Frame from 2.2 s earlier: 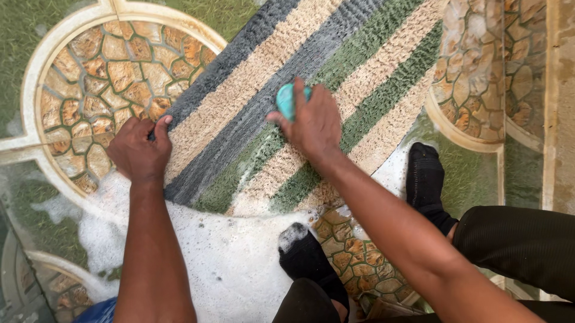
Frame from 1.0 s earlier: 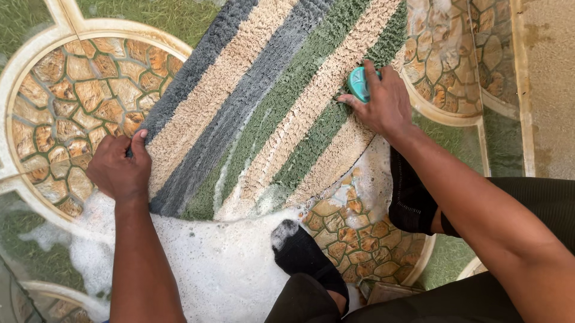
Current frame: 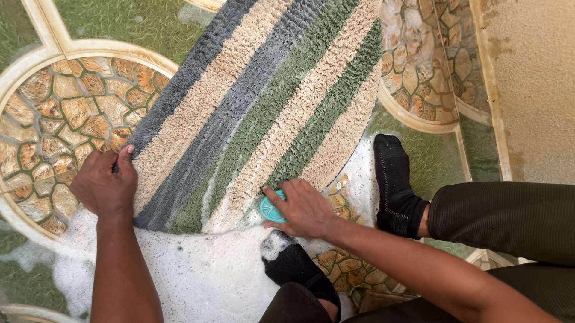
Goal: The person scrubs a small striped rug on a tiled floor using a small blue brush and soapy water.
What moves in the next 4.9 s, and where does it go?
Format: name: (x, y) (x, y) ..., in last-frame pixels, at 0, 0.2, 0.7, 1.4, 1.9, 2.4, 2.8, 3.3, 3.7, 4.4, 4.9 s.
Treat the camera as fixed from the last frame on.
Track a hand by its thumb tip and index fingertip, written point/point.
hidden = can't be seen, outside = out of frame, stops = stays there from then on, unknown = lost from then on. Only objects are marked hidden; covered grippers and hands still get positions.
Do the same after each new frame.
small turquoise scrub brush: (274, 206) (331, 142) (265, 219) (269, 232) (317, 194) (221, 222) (265, 224) (299, 213) (291, 218) (297, 209) (208, 214)
left hand: (129, 150)/(121, 168) (132, 154)/(125, 173) (132, 151)/(122, 172) (130, 150)/(121, 172) (188, 187)/(162, 180) (177, 202)/(171, 176) (174, 200)/(171, 173) (174, 193)/(171, 167) (176, 193)/(170, 169) stops
right hand: (266, 228)/(266, 187) (321, 157)/(326, 120) (260, 239)/(252, 204) (264, 253)/(252, 219) (325, 207)/(297, 189) (229, 239)/(204, 217) (278, 237)/(249, 224) (300, 212)/(284, 220) (305, 230)/(275, 223) (304, 215)/(286, 212) (228, 235)/(203, 226)

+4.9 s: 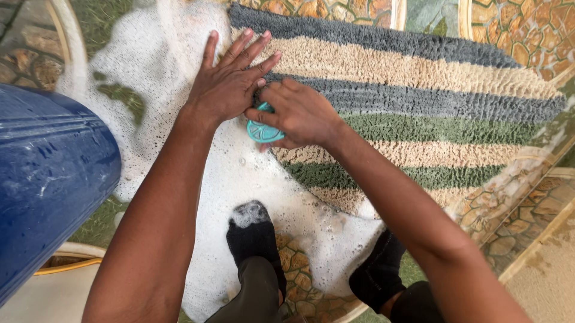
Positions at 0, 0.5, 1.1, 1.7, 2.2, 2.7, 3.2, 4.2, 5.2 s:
small turquoise scrub brush: (265, 126) (345, 211) (355, 208) (319, 187) (331, 187) (384, 178) (441, 153) (261, 136) (317, 106)
left hand: (265, 82)/(279, 57) (261, 79)/(279, 53) (263, 78)/(280, 54) (275, 85)/(282, 55) (293, 105)/(282, 54) (274, 98)/(270, 47) (287, 98)/(277, 49) (216, 54)/(208, 23) (280, 156)/(199, 93)
right hand: (260, 157)/(250, 128) (347, 210)/(323, 196) (349, 222)/(338, 195) (302, 189)/(327, 167) (311, 193)/(336, 173) (360, 173)/(398, 169) (414, 150)/(450, 142) (242, 151)/(261, 110) (305, 130)/(290, 100)

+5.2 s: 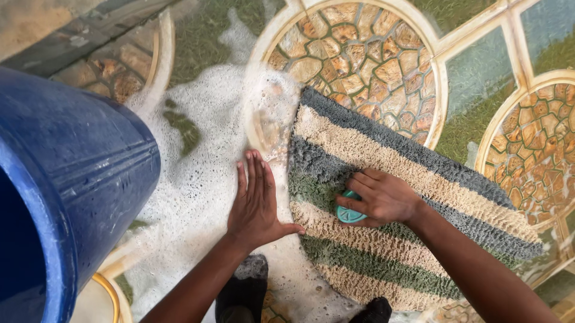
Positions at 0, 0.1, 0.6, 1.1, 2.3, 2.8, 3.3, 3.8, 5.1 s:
small turquoise scrub brush: (351, 206) (342, 200) (321, 138) (417, 180) (468, 193) (341, 144) (425, 182) (394, 170) (387, 175)
left hand: (305, 235)/(263, 164) (304, 236)/(265, 163) (304, 233)/(289, 170) (312, 219)/(297, 167) (317, 222)/(296, 170) (319, 219)/(299, 166) (318, 221)/(299, 169) stops
right hand: (335, 223)/(330, 191) (336, 218)/(329, 188) (304, 142)/(329, 111) (398, 172)/(438, 181) (454, 184)/(485, 192) (327, 143)/(362, 125) (408, 177)/(443, 176) (381, 170)/(412, 158) (374, 176)/(407, 164)

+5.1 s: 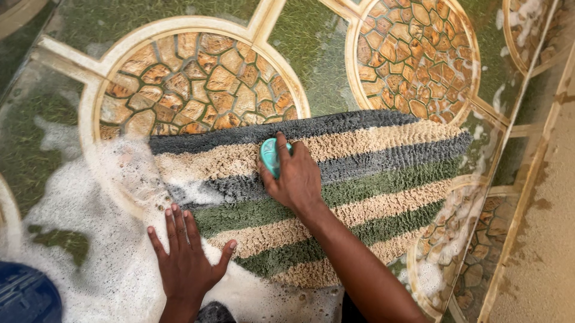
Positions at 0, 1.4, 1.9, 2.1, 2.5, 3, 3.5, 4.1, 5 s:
small turquoise scrub brush: (273, 156) (315, 112) (224, 146) (246, 133) (168, 175) (215, 231) (222, 194) (224, 206) (197, 224)
left hand: (231, 243)/(184, 211) (230, 242)/(182, 212) (233, 243)/(187, 213) (227, 247)/(179, 217) (223, 256)/(179, 225) outside/(189, 285) (317, 189)/(310, 164) (319, 168)/(301, 143) (320, 167)/(304, 142)
right hand: (261, 166)/(284, 135) (301, 118)/(328, 94) (211, 153)/(241, 123) (227, 142)/(258, 112) (151, 190)/(182, 151) (239, 233)/(196, 236) (235, 209)/(200, 193) (239, 213)/(203, 208) (216, 228)/(175, 228)

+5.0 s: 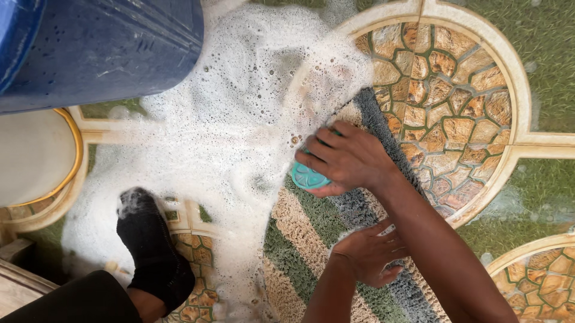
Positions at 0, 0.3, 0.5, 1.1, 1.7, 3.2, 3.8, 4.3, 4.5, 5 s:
small turquoise scrub brush: (310, 172) (332, 209) (334, 206) (336, 210) (332, 222) (321, 188) (337, 187) (342, 208) (330, 180) (356, 198)
left hand: (399, 272)/(416, 245) (397, 271)/(405, 246) (394, 268)/(404, 243) (396, 268)/(409, 241) (396, 261)/(415, 226) (395, 264)/(406, 239) (391, 267)/(411, 240) (381, 266)/(400, 240) (375, 270)/(392, 248) (370, 259)/(384, 229)
right hand: (311, 192)/(300, 153) (329, 231)/(323, 191) (333, 226)/(324, 189) (326, 221)/(325, 185) (326, 240)/(318, 200) (321, 209)/(312, 170) (336, 208)/(319, 169) (339, 227)/(323, 185) (330, 196)/(317, 156) (335, 231)/(322, 194)

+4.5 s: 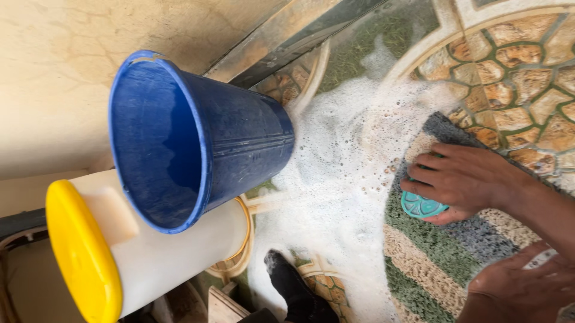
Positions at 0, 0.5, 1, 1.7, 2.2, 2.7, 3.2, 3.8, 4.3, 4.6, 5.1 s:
small turquoise scrub brush: (423, 201) (471, 217) (429, 204) (410, 223) (378, 207) (375, 214) (416, 247) (370, 190) (393, 166) (397, 133) (451, 140)
left hand: (557, 321)/outside (538, 303)/(552, 259) (532, 305)/(545, 262) (539, 302)/(561, 253) (573, 301)/outside outside outside outside outside outside (502, 282)/(541, 242)
right hand: (429, 218)/(401, 180) (452, 260)/(423, 219) (430, 245)/(406, 201) (420, 243)/(401, 199) (384, 227)/(372, 188) (380, 234)/(365, 197) (427, 268)/(405, 225) (373, 208)/(362, 172) (388, 186)/(384, 146) (393, 152)/(402, 108) (433, 158)/(460, 117)

